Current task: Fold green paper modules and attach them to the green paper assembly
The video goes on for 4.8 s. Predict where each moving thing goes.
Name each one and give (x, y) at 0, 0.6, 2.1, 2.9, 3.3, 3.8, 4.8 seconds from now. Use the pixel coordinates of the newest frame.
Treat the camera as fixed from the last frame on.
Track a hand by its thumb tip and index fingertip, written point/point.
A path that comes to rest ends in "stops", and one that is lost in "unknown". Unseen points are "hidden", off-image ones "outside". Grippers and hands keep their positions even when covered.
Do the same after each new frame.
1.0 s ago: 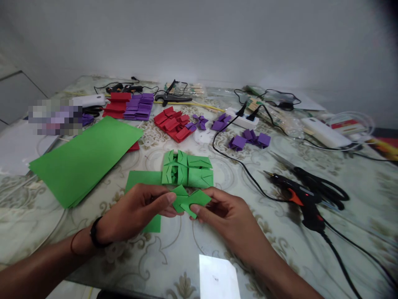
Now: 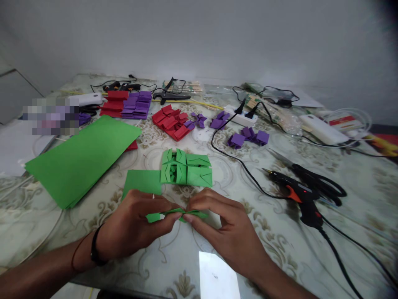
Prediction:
green folded paper module: (178, 213) (176, 211) (185, 225) (185, 224) (183, 219) (182, 218) (195, 226)
left hand: (181, 213)/(179, 221) (180, 211)/(178, 219) (176, 217)/(181, 224) (173, 212)/(180, 216) (170, 212)/(178, 219) (171, 217)/(178, 227) (180, 226)/(194, 203)
right hand: (184, 212)/(187, 219) (184, 210)/(186, 217) (188, 217)/(188, 228) (189, 216)/(189, 222) (187, 217)/(185, 221) (188, 220)/(186, 230) (183, 212)/(191, 215)

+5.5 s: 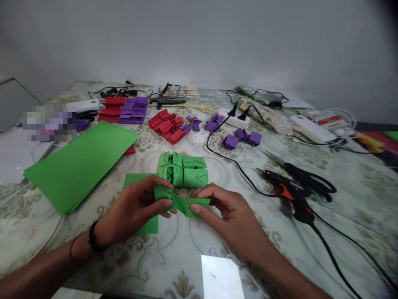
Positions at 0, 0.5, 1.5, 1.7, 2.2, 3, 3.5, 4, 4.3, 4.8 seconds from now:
green folded paper module: (182, 203) (181, 199) (180, 200) (176, 206) (175, 207) (173, 210) (169, 214) (168, 205) (175, 206) (176, 203)
left hand: (174, 201)/(172, 192) (173, 200)/(172, 189) (171, 203)/(168, 208) (171, 214)/(175, 189) (172, 208)/(171, 203) (175, 215)/(168, 219) unknown
right hand: (189, 203)/(195, 205) (191, 196)/(193, 195) (206, 200)/(190, 208) (201, 203)/(186, 214) (186, 211)/(181, 199) (192, 210)/(184, 217) (175, 229)/(181, 222) (179, 212)/(183, 216) (182, 206)/(195, 198) (181, 200)/(179, 203)

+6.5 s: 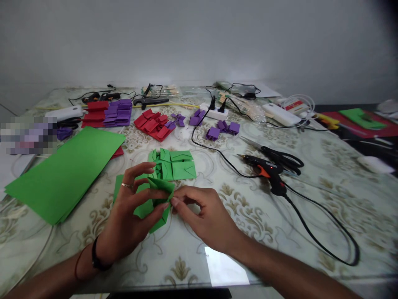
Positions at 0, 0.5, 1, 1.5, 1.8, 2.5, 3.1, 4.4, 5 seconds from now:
green folded paper module: (162, 201) (164, 195) (160, 204) (162, 212) (165, 201) (167, 203) (171, 201) (170, 199) (174, 204)
left hand: (163, 200)/(166, 203) (159, 199)/(174, 194) (161, 201)/(165, 186) (151, 201)/(160, 178) (150, 194)/(159, 182) (170, 202)/(171, 200) (171, 203)/(164, 189) (161, 206)/(165, 209) (164, 208)/(168, 208)
right hand: (171, 199)/(169, 209) (165, 207)/(169, 205) (167, 202)/(163, 201) (171, 206)/(164, 193) (177, 199)/(170, 188) (173, 197)/(171, 188) (168, 198)/(169, 191) (166, 206)/(166, 180) (167, 201)/(166, 188)

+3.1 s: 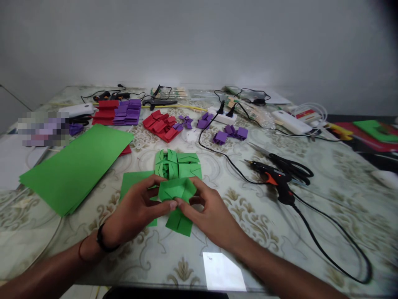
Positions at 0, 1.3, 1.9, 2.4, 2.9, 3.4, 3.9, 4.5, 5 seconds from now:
green folded paper module: (178, 201) (177, 199) (181, 204) (183, 207) (175, 216) (174, 220) (177, 217) (169, 206) (172, 205)
left hand: (179, 203)/(171, 189) (168, 205)/(172, 209) (171, 207)/(176, 207) (171, 200)/(174, 199) (169, 200)/(165, 218) (169, 204)/(172, 218) (170, 210)/(179, 213) (159, 196)/(168, 189) (164, 195)/(162, 187)
right hand: (175, 198)/(175, 191) (173, 205)/(173, 180) (174, 200)/(174, 188) (176, 201)/(177, 192) (189, 207)/(175, 197) (188, 209)/(174, 211) (189, 204)/(178, 205) (183, 198)/(176, 176) (182, 206)/(174, 182)

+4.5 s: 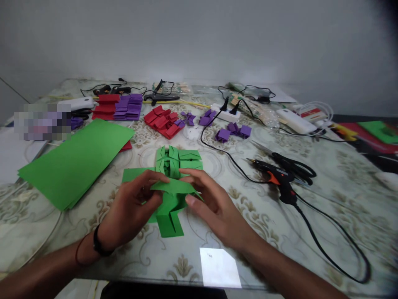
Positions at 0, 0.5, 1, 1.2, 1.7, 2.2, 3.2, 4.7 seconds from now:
green folded paper module: (170, 203) (173, 202) (176, 201) (178, 199) (178, 197) (177, 196) (174, 196) (173, 211)
left hand: (160, 193)/(169, 186) (166, 191)/(164, 183) (174, 199)/(164, 177) (174, 203)/(165, 171) (170, 199)/(182, 193) (167, 197)/(176, 201) (170, 196)/(157, 178) (149, 198)/(179, 201)
right hand: (184, 195)/(178, 172) (183, 203)/(176, 179) (178, 203)/(177, 188) (177, 201)/(181, 187) (177, 200)/(184, 178) (174, 207)/(179, 182) (176, 198)/(187, 205) (191, 191)/(188, 187)

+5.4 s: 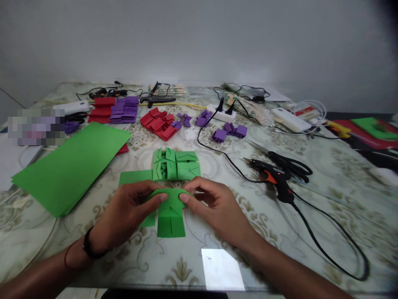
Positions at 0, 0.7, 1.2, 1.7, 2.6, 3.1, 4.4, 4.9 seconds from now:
green folded paper module: (170, 209) (170, 213) (170, 212) (168, 217) (165, 222) (170, 221) (183, 217) (174, 215)
left hand: (168, 194)/(166, 203) (166, 191)/(167, 205) (171, 200)/(168, 206) (171, 202)/(163, 213) (170, 203)/(172, 211) (173, 200)/(174, 207) (171, 200)/(167, 206) (171, 202)/(162, 215)
right hand: (178, 194)/(181, 196) (175, 195)/(178, 194) (179, 193)/(181, 198) (177, 196)/(177, 200) (176, 204)/(180, 208) (174, 203)/(179, 200) (182, 194)/(183, 198) (171, 199)/(172, 200)

